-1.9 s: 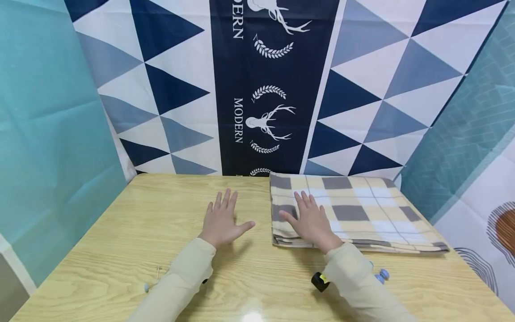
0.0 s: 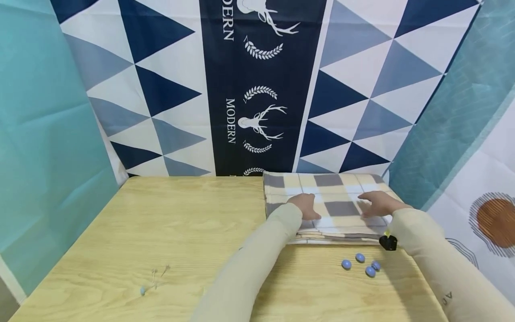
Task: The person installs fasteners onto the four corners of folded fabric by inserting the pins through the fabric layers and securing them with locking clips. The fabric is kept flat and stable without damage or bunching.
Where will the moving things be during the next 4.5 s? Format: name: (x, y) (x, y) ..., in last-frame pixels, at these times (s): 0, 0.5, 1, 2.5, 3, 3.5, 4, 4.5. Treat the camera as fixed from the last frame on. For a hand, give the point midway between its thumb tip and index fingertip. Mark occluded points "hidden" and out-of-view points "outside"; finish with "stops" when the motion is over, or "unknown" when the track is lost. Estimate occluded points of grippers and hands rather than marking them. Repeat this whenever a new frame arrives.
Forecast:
folded plaid fabric: (338, 207) (338, 207) (329, 207) (286, 209) (280, 208) (274, 209) (267, 209) (263, 209)
left hand: (326, 207) (325, 218) (314, 220) (273, 214) (266, 213) (259, 214) (253, 215) (249, 214)
right hand: (370, 208) (373, 207) (361, 212) (324, 220) (317, 218) (311, 219) (302, 220) (297, 219)

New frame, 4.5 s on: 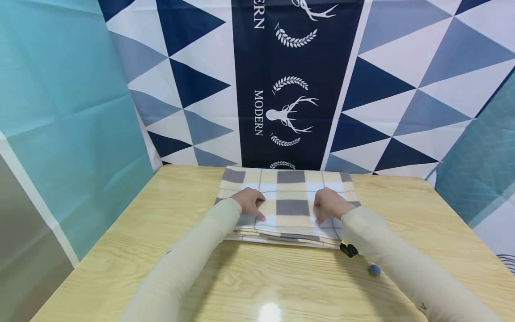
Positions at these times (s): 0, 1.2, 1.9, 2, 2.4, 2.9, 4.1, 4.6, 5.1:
small metal fastener pin: (190, 252) (190, 252) (190, 252) (190, 252) (190, 252) (193, 241) (206, 226) (218, 206) (222, 201)
left hand: (273, 209) (273, 211) (216, 214) (209, 218) (197, 238) (203, 245) (214, 227) (228, 208) (233, 203)
right hand: (324, 218) (326, 218) (245, 225) (240, 226) (234, 228) (229, 228) (230, 206) (237, 194) (239, 193)

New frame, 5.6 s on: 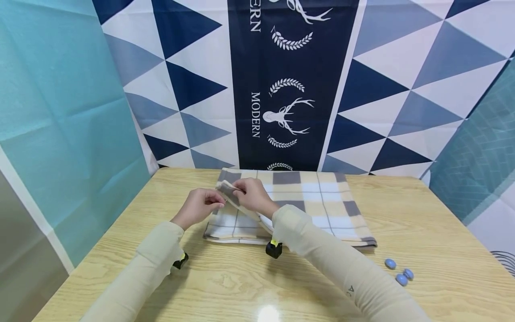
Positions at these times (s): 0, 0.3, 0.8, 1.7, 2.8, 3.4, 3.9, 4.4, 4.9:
left hand: (232, 205) (232, 204) (235, 197) (231, 193) (236, 195) (235, 194) stops

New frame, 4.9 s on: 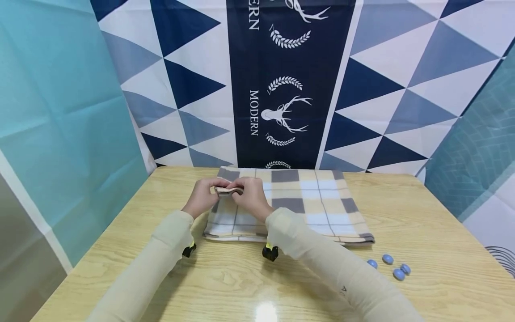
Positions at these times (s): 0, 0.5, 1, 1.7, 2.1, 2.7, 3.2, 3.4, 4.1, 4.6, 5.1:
round blue locking clip: (372, 264) (372, 264) (372, 264) (372, 264) (366, 263) (324, 220) (273, 187) (263, 182) (246, 183) (241, 184) (241, 184)
left hand: (234, 189) (237, 195) (237, 195) (235, 199) (235, 198) (234, 197) (235, 195) (234, 193) stops
right hand: (239, 190) (295, 198) (345, 229) (376, 267) (376, 268) (333, 223) (282, 188) (272, 183) (254, 183) stops

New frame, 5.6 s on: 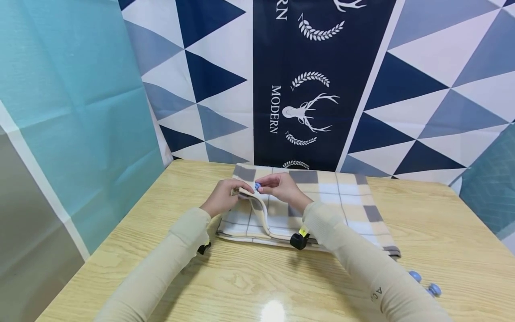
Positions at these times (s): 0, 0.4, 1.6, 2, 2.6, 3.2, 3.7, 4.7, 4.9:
left hand: (254, 194) (253, 193) (253, 194) (253, 194) (253, 195) (255, 188) (254, 191) (249, 182) (242, 183)
right hand: (265, 186) (266, 185) (267, 187) (266, 186) (265, 188) (264, 188) (263, 188) (282, 190) (300, 177)

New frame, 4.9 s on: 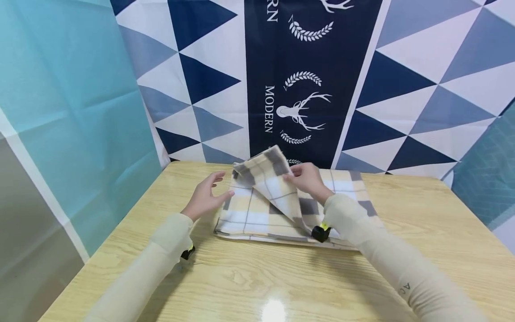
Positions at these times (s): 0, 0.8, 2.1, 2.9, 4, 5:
small metal fastener pin: hidden hidden (188, 247) hidden (196, 260) (220, 219)
left hand: (238, 182) (234, 189) (204, 217) (200, 257) (202, 263) (231, 221)
right hand: (294, 175) (323, 173) (259, 226) (258, 232) (257, 232) (252, 202)

